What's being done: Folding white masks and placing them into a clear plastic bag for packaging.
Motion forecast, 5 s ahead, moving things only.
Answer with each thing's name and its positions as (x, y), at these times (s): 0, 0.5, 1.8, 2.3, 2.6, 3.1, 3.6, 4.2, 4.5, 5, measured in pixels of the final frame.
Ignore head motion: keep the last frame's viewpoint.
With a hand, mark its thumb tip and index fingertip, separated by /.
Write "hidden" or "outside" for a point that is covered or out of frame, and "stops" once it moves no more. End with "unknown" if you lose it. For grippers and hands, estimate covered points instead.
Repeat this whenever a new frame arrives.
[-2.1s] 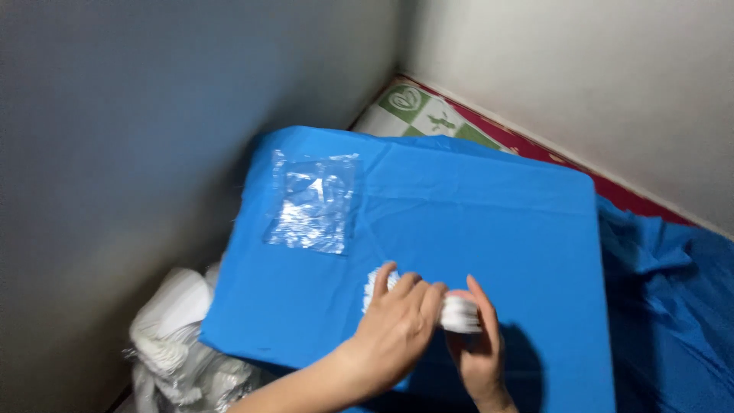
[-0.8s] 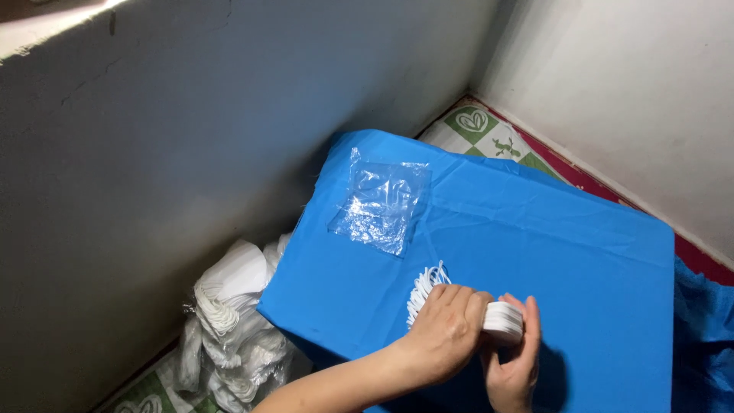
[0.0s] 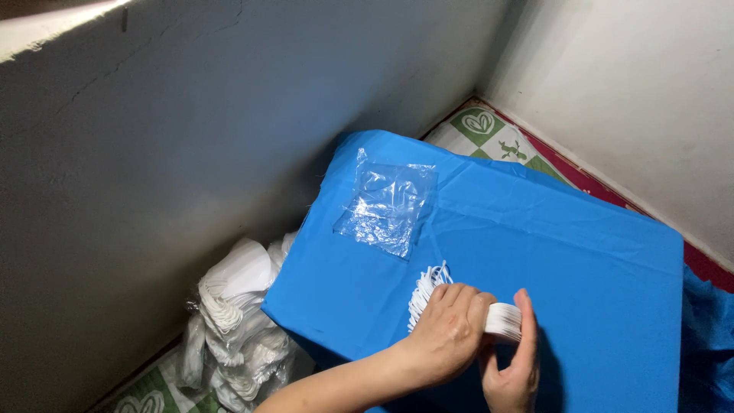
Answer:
stack of white masks: (470, 311) (472, 315) (479, 334) (467, 314) (474, 307) (476, 300) (468, 298) (470, 286) (467, 275) (465, 257)
clear plastic bag: (387, 205) (387, 205) (387, 205) (457, 231) (477, 248) (474, 250) (462, 251) (461, 246) (463, 243) (458, 239)
left hand: (484, 315)/(491, 304) (486, 317)/(487, 312) (355, 209)/(391, 181) (441, 256)/(452, 240) (456, 274)/(468, 260) (459, 292)/(435, 258) (439, 290)/(437, 253) (422, 271)/(415, 249) (418, 279)/(424, 251) (417, 282)/(417, 244)
right hand: (492, 341)/(526, 299) (498, 338)/(538, 301) (497, 348)/(497, 324) (478, 328)/(495, 293) (479, 318)/(489, 293) (489, 314)/(502, 308) (450, 359)/(474, 295) (486, 318)/(464, 272) (473, 305)/(438, 263) (461, 283)/(442, 242)

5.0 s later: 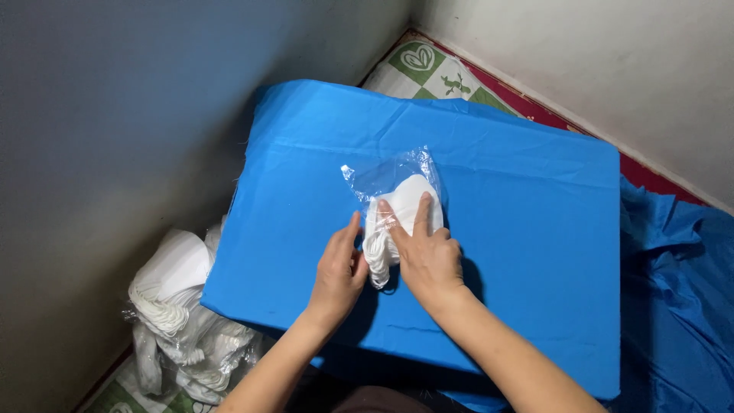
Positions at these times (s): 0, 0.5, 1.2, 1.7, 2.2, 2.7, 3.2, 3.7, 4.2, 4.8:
stack of white masks: (399, 223) (374, 206) (350, 192) (399, 196) stops
clear plastic bag: (395, 201) (365, 195) (349, 195) (377, 210) (404, 198) (404, 198) (404, 198) (404, 198) (404, 198) (407, 209)
left hand: (363, 251)/(356, 211) (367, 264)/(337, 212) (363, 273)/(337, 205) (343, 258)/(339, 211) (363, 267)/(373, 231) (389, 241)/(367, 198) (381, 290)/(360, 247) (371, 241)/(383, 208) (386, 243)/(386, 203) (393, 308)/(387, 247)
right hand: (409, 243)/(382, 205) (377, 232)/(354, 195) (361, 211)/(339, 180) (418, 272)/(412, 256) (383, 229)/(400, 199) (393, 212)/(397, 186) (405, 226)/(407, 200) (402, 247)/(402, 215) (411, 257)/(409, 226) (423, 278)/(421, 272)

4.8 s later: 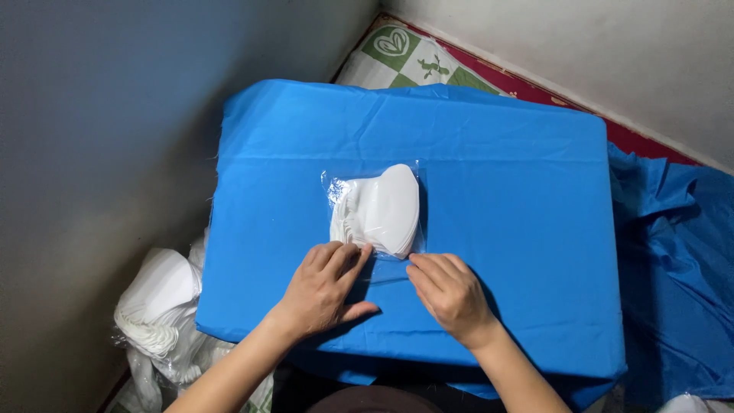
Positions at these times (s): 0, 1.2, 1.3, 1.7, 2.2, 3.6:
stack of white masks: (376, 211) (460, 251) (503, 255) (668, 253) (628, 261) (628, 261)
clear plastic bag: (374, 213) (456, 249) (500, 254) (665, 252) (628, 262) (628, 262)
bagged pack of white masks: hidden hidden hidden (598, 394) (594, 382) (505, 261)
left hand: (382, 309)/(370, 247) (416, 290)/(421, 258) (425, 280)/(424, 247) (364, 232)/(373, 218) (367, 232)/(375, 221) (450, 281)/(424, 222)
right hand: (411, 274)/(408, 268) (458, 286)/(469, 242) (504, 292)/(513, 273) (649, 271)/(663, 268) (562, 374)/(597, 367) (544, 250)/(591, 205)

